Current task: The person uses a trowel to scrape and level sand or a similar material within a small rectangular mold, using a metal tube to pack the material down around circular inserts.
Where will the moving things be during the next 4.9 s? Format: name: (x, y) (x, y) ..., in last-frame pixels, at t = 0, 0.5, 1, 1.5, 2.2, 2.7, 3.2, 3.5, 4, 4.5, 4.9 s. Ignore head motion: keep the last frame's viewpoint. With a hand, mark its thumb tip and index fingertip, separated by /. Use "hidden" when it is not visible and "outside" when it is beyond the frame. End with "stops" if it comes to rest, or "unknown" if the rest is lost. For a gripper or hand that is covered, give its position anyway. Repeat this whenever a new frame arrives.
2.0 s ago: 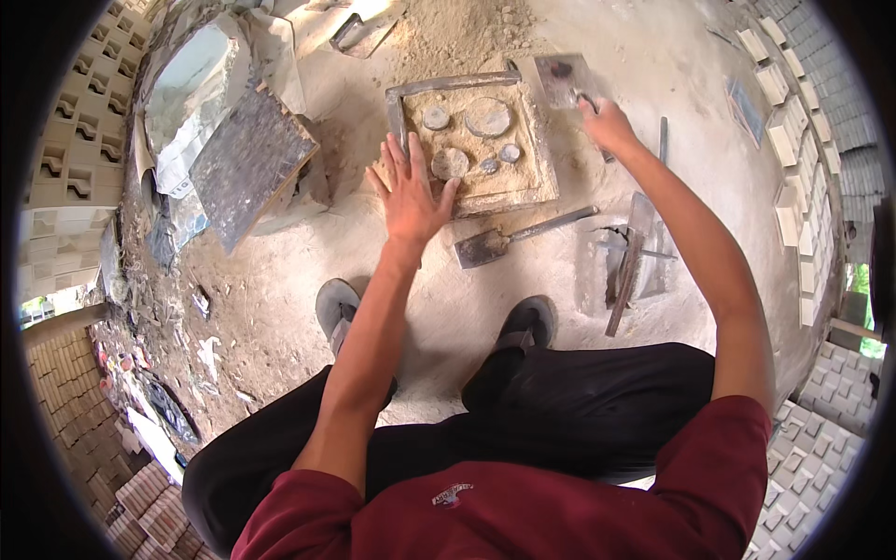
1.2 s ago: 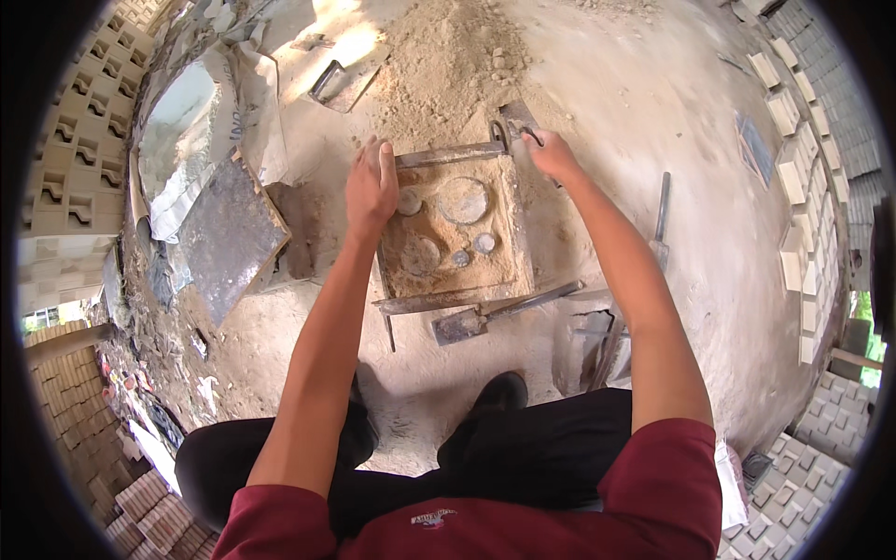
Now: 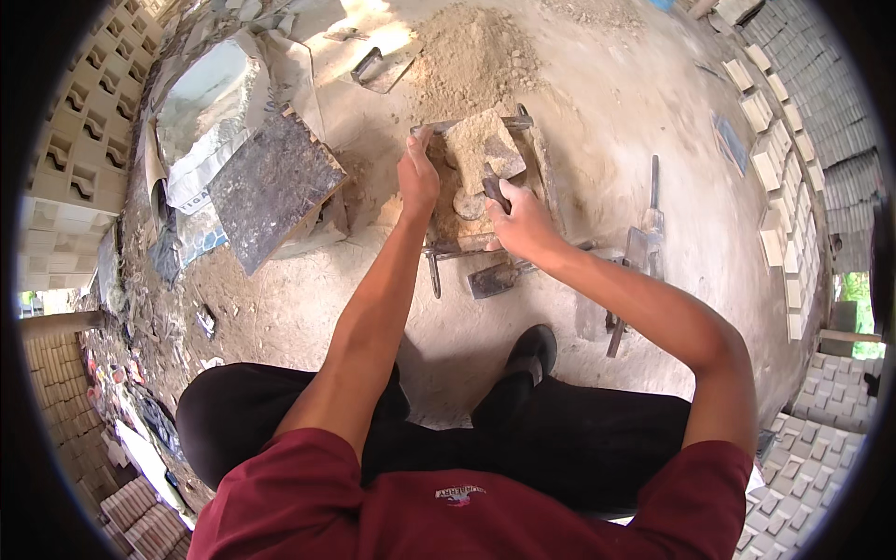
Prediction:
square-bladed trowel with dark handle: (487, 157) (477, 167) (526, 137) (577, 88) (575, 105) (563, 98) (547, 100) (548, 105) (597, 113) (582, 128) (558, 149)
left hand: (409, 138)/(428, 131) (419, 145)/(431, 135) (448, 144)/(433, 116) (490, 216)/(450, 189) (453, 151)/(427, 126) (476, 224)/(436, 194) (520, 252)/(488, 223) (500, 234)/(498, 224) (493, 191)/(480, 156) (457, 156)/(442, 130) (499, 178)/(474, 144)
right hand: (489, 203)/(493, 195) (473, 233)/(483, 207) (526, 201)/(532, 172) (567, 133)/(581, 112) (568, 151)/(579, 130) (560, 142)/(569, 122) (548, 145)/(555, 126) (550, 153)/(557, 133) (595, 156)/(599, 140) (588, 160)/(592, 148) (561, 176)/(565, 168)

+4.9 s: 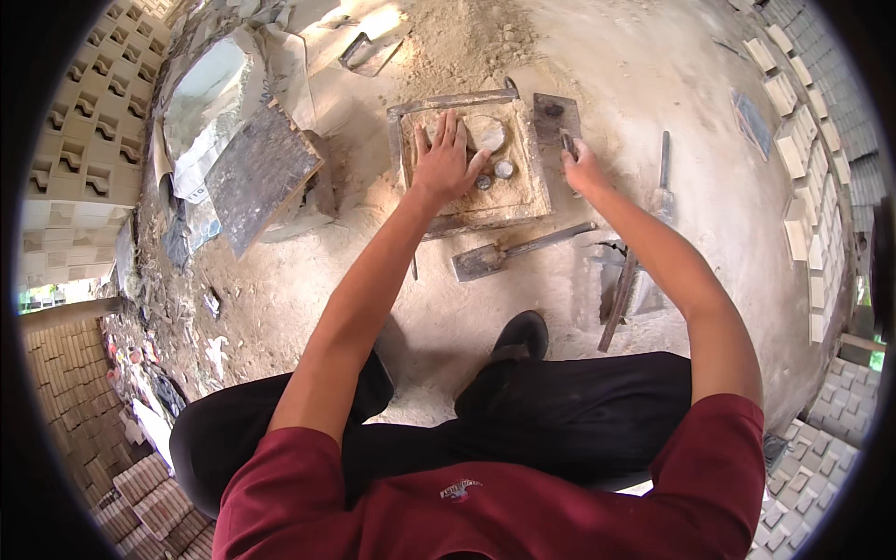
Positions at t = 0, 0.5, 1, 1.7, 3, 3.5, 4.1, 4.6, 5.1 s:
square-bladed trowel with dark handle: (559, 123) (564, 126) (550, 123) (540, 76) (466, 120) (523, 105) (520, 111) (596, 152) (576, 127)
left hand: (487, 154)/(462, 120) (477, 164)/(448, 134) (458, 167)/(446, 141) (427, 119)/(422, 101) (434, 115)/(439, 104) (508, 179)/(480, 143) (478, 129)/(453, 97) (553, 156)/(543, 116) (544, 167)/(545, 127)
right hand: (561, 151)/(568, 143) (568, 156)/(576, 162) (557, 153)/(565, 160) (550, 103)/(554, 103) (541, 170)/(539, 146) (592, 163)/(593, 139) (588, 163)/(589, 140) (593, 172)/(596, 181) (573, 174)/(581, 160)

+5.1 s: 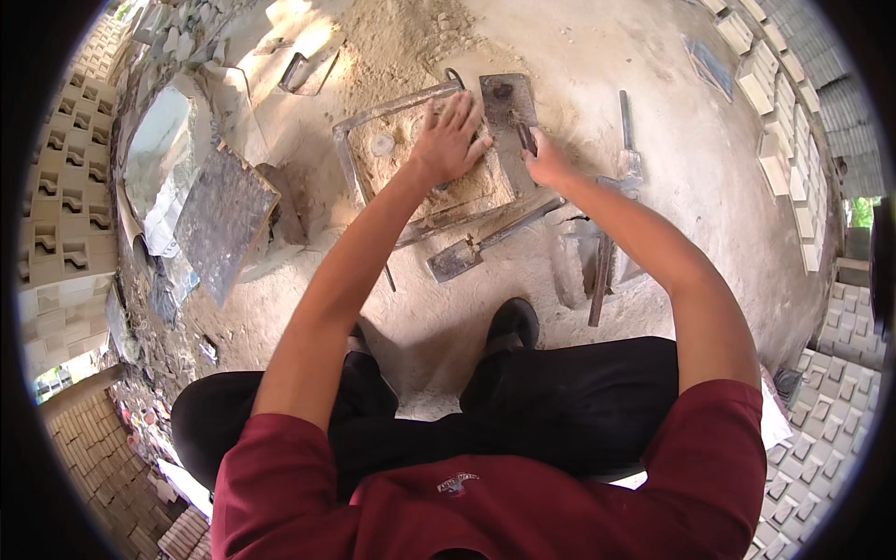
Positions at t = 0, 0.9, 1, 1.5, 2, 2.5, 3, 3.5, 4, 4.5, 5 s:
square-bladed trowel with dark handle: (511, 108) (471, 97) stops
metal tamper with tube handle and flat head: (491, 239) (485, 240) (484, 239) (508, 214) (388, 125) (348, 95) (338, 79) (327, 75) (299, 91) (321, 91) (310, 86)
left hand: (492, 152)/(485, 111) (464, 221)/(494, 183) (463, 220)/(494, 183) (418, 204)/(444, 167) (413, 139)/(416, 139) (347, 100)/(357, 100) (337, 119)/(354, 137) (331, 118)/(350, 140) (327, 136)/(359, 147) (325, 138)/(360, 147) (315, 138)/(352, 150)
right hand: (525, 151)/(530, 135) (495, 233)/(491, 225) (496, 234)/(492, 226) (512, 225)/(524, 213) (393, 97)/(390, 69) (343, 11)/(367, 55) (330, 29)/(336, 76) (321, 26)/(327, 71) (290, 47)/(303, 89) (309, 40)/(318, 83) (284, 55)/(299, 93)

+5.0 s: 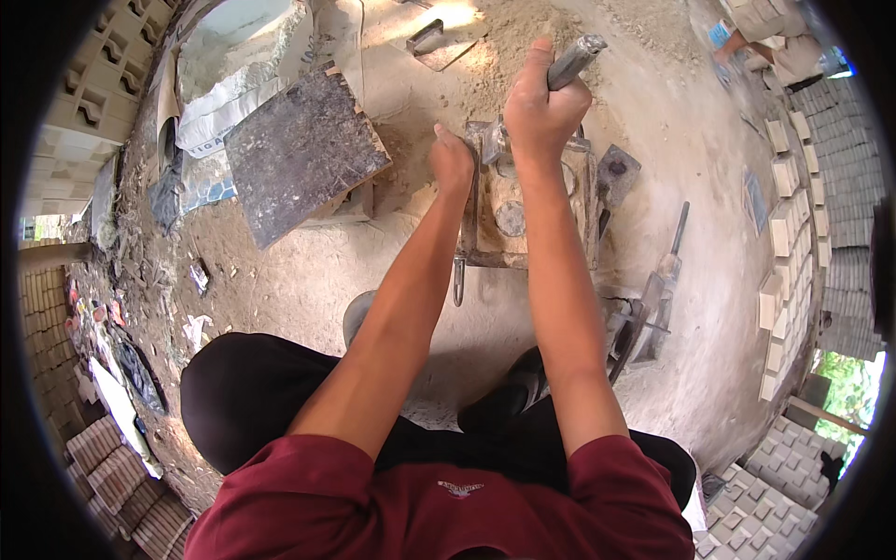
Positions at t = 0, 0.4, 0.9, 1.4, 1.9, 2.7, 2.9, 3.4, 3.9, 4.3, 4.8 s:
metal tamper with tube handle and flat head: (536, 101) (525, 105) (521, 101) (523, 151) (528, 196) (544, 219) (574, 200) (625, 175) (560, 225) (561, 231) (558, 192)
left hand: (440, 122)/(463, 151) (441, 124)/(459, 151) (440, 126)/(460, 152) (439, 129)/(458, 150) (442, 130)/(457, 148) (458, 139)/(461, 152) (471, 166)/(461, 163) (484, 204)/(472, 171) (440, 130)/(463, 126) (450, 132)/(465, 125) (453, 133)/(468, 125)
right hand: (521, 49)/(507, 93) (526, 52)/(510, 94) (516, 52)/(512, 95) (498, 89)/(497, 142) (522, 152)/(513, 197) (531, 174)/(522, 223) (599, 134)/(593, 190) (629, 109)/(623, 170) (582, 165)/(566, 226) (572, 182)/(545, 224) (559, 124)/(537, 173)

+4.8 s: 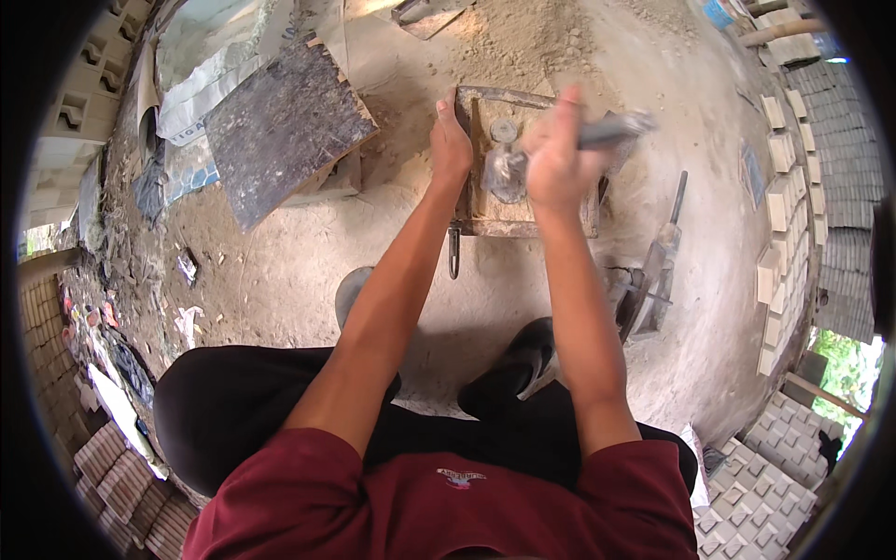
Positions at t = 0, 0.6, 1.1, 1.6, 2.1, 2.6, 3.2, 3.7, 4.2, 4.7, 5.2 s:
metal tamper with tube handle and flat head: (557, 151) (548, 93) (543, 97) (548, 136) (545, 180) (528, 117) (516, 64) (543, 139) (553, 174) (563, 198) (559, 209)
right hand: (557, 80)/(534, 132) (566, 19)/(539, 71) (553, 34)/(526, 80) (565, 80)/(543, 138) (560, 127)/(543, 181) (533, 57)/(520, 108) outside/(500, 38) (529, 66)/(521, 126) (557, 100)/(546, 164) (587, 136)/(577, 190) (557, 156)/(561, 216)

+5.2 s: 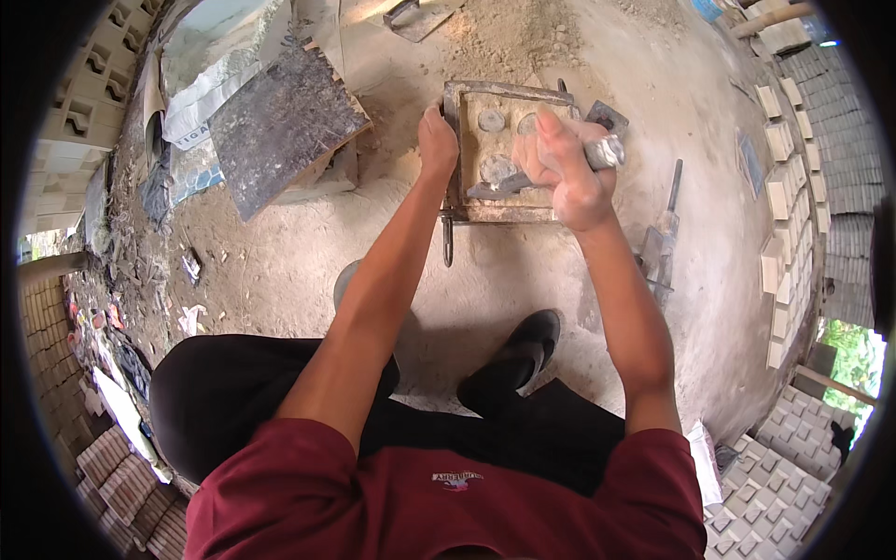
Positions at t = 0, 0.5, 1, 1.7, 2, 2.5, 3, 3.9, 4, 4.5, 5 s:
metal tamper with tube handle and flat head: (538, 174) (551, 181) (574, 158) (564, 151) (576, 158) (607, 161) (627, 173) (576, 170) (586, 171) (546, 178) (593, 181)
left hand: (435, 106)/(453, 98) (435, 107)/(453, 100) (480, 119)/(487, 97) (610, 109)/(587, 148) (611, 117)/(589, 154) (642, 131)/(620, 160) (652, 140)/(633, 170) (608, 144)/(581, 176) (611, 146)/(585, 178) (580, 145)/(558, 179) (627, 161)/(603, 187)
right hand: (530, 122)/(542, 182) (549, 145)/(561, 185) (558, 128)/(577, 162) (608, 119)/(631, 129) (593, 123)/(617, 135) (595, 120)/(613, 128) (596, 127)/(611, 133) (568, 116)/(589, 123) (570, 119)/(591, 124) (563, 121)/(583, 121) (578, 130)/(599, 136)

